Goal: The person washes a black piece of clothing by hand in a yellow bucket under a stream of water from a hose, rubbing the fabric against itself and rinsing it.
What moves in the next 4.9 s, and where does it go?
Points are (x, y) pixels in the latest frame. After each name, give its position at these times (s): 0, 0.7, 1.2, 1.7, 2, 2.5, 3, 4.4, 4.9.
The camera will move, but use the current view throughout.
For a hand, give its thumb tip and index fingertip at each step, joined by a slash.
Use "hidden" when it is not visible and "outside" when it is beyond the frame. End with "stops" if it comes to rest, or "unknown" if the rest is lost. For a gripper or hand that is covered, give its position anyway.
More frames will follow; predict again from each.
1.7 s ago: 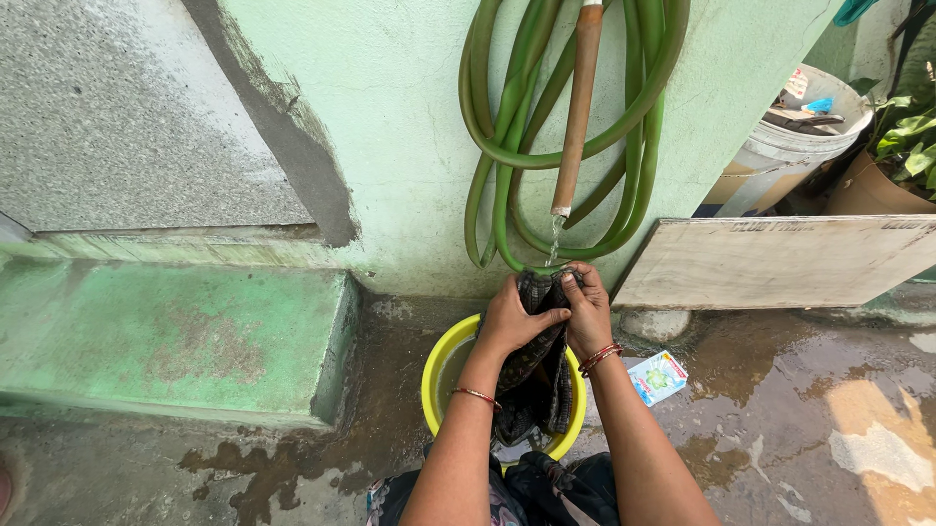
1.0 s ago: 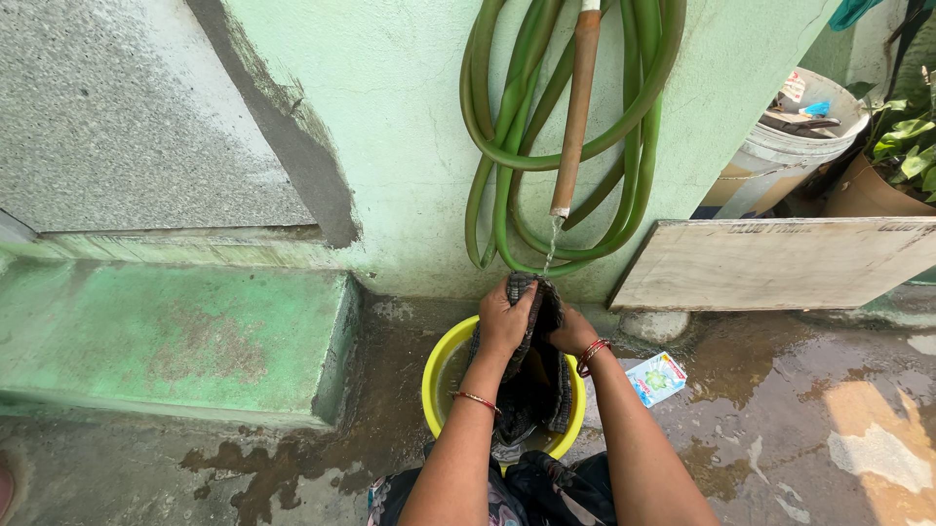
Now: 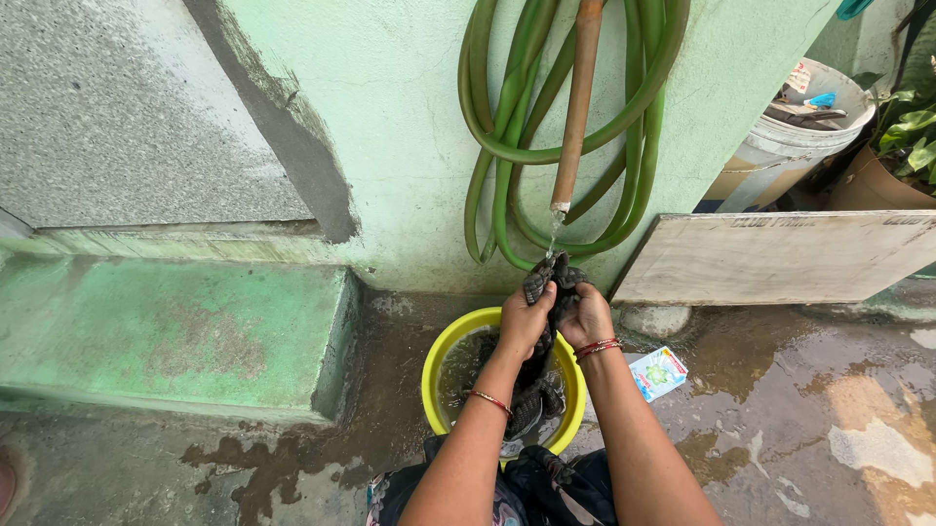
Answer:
black patterned garment: (540, 343) (533, 337) (525, 331) (520, 333) (532, 349) (525, 351) (528, 352) (537, 344) (536, 358)
left hand: (553, 285)/(552, 282) (563, 291)/(563, 283) (568, 292)/(552, 272) (573, 298)/(557, 277) (542, 285)/(538, 279) (531, 280)/(535, 281) (535, 279)/(541, 281) (571, 303)/(558, 286) (561, 300)/(559, 295)
right hand: (574, 282)/(559, 274) (579, 269)/(548, 267) (578, 272)/(553, 269) (576, 273)/(556, 276) (552, 283)/(528, 292) (544, 291)/(523, 295) (552, 286)/(527, 287) (571, 275)/(555, 284) (566, 277)/(547, 285)

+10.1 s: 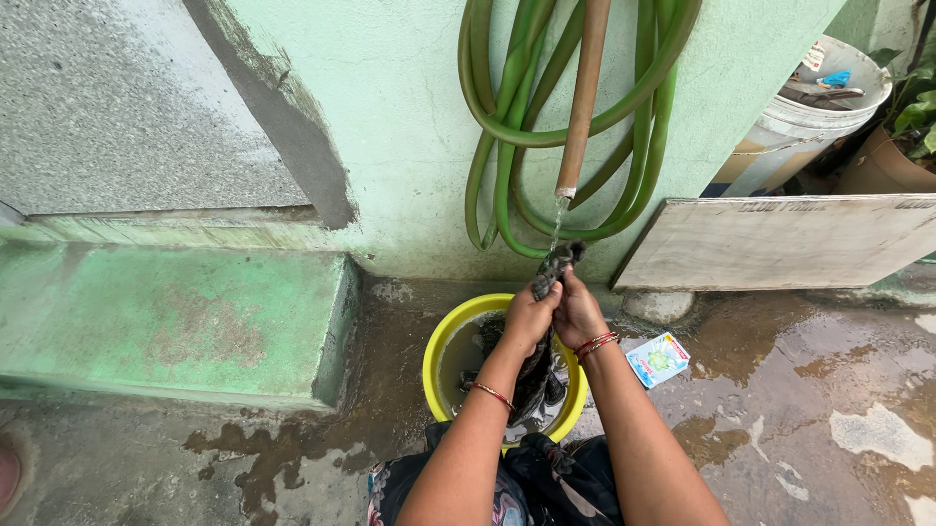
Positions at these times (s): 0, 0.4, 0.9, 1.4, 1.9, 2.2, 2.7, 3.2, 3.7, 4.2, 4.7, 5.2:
black patterned garment: (538, 354) (537, 347) (537, 350) (538, 347) (536, 338) (526, 349) (530, 341) (544, 326) (539, 329) (529, 335) stops
left hand: (559, 285)/(557, 282) (567, 291)/(560, 286) (566, 292)/(558, 290) (570, 293)/(561, 289) (539, 280)/(537, 279) (521, 285)/(512, 272) (552, 299)/(522, 270) (547, 320)/(519, 295) (522, 268)/(521, 258) (513, 255)/(524, 258) stops
right hand: (570, 265)/(548, 271) (566, 266)/(547, 275) (568, 263)/(547, 273) (564, 267)/(544, 275) (557, 268)/(545, 276) (536, 307)/(533, 282) (545, 291)/(539, 278) (578, 264)/(577, 257) (600, 255)/(574, 258) (545, 272)/(535, 254) (543, 278)/(523, 269) (545, 273)/(521, 268)

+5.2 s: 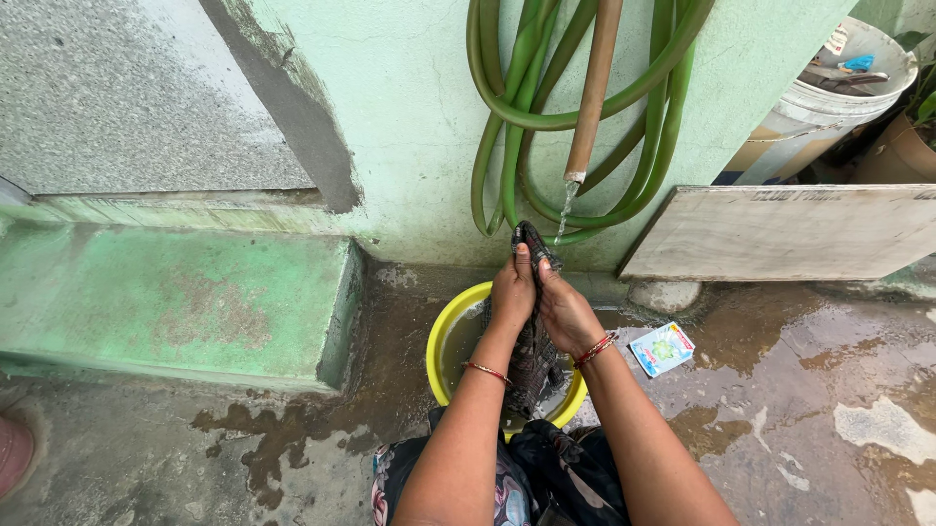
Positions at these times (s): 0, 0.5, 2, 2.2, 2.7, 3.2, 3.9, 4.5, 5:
left hand: (524, 243)/(531, 254) (526, 243)/(529, 245) (520, 244)/(531, 248) (561, 268)/(559, 256) (561, 265)/(564, 258) (552, 261)/(558, 259) (546, 257)/(553, 265) (550, 259)/(540, 261) (528, 237)/(523, 243)
right hand: (550, 261)/(525, 256) (549, 263)/(528, 257) (546, 266)/(527, 263) (573, 246)/(552, 249) (573, 249)/(555, 252) (564, 253)/(546, 247) (569, 246)/(557, 243) (546, 265)/(554, 255) (541, 291)/(539, 278)

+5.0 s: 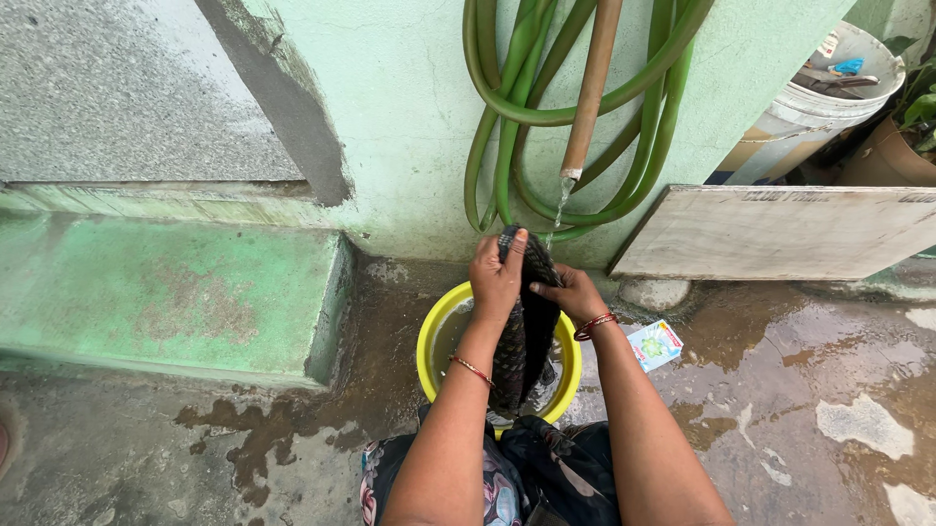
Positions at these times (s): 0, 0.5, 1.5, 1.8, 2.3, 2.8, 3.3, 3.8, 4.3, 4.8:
black patterned garment: (528, 321) (526, 313) (535, 332) (523, 327) (533, 313) (539, 340) (538, 338) (543, 333) (533, 336) (533, 335)
left hand: (523, 234)/(517, 240) (516, 235)/(505, 234) (558, 260)/(557, 257) (512, 241)/(525, 257) (505, 244)/(521, 263) (568, 269)/(550, 258) (560, 268)/(562, 276) (557, 269)/(557, 285) (553, 260)/(544, 252) (536, 257)/(539, 274)
right hand: (534, 288)/(532, 274) (559, 250)/(544, 261) (567, 251)/(549, 251) (537, 265)/(524, 255) (583, 248)/(560, 248) (576, 255)/(556, 256) (568, 251)/(550, 251) (575, 249)/(558, 247) (562, 262)/(548, 252) (556, 262)/(537, 256)

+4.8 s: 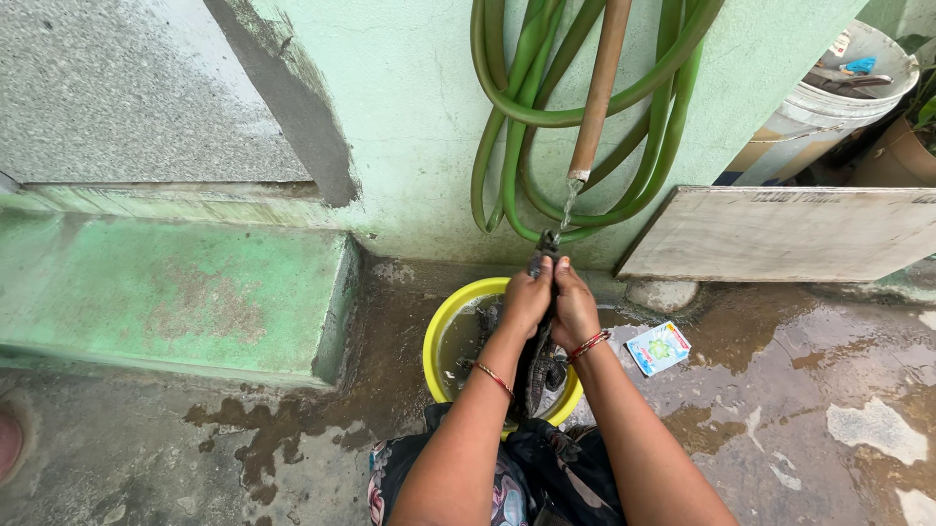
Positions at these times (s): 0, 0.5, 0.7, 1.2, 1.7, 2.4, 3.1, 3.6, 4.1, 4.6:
black patterned garment: (540, 336) (529, 333) (523, 336) (540, 337) (549, 319) (532, 343) (546, 344) stops
left hand: (543, 258)/(546, 275) (528, 255)/(523, 259) (532, 255)/(519, 247) (549, 275)/(529, 273) (516, 257)/(506, 267) (534, 247)/(524, 224) (561, 260)/(555, 244) (539, 247)/(551, 261) (553, 251)/(549, 236) (535, 249)/(535, 237)
right hand: (563, 263)/(543, 258) (550, 265)/(536, 253) (524, 289)/(561, 235) (552, 272)/(561, 264) (600, 238)/(593, 238) (535, 265)/(531, 239) (582, 250)/(565, 233) (544, 269)/(544, 240) (560, 268)/(556, 243) (545, 272)/(538, 247)

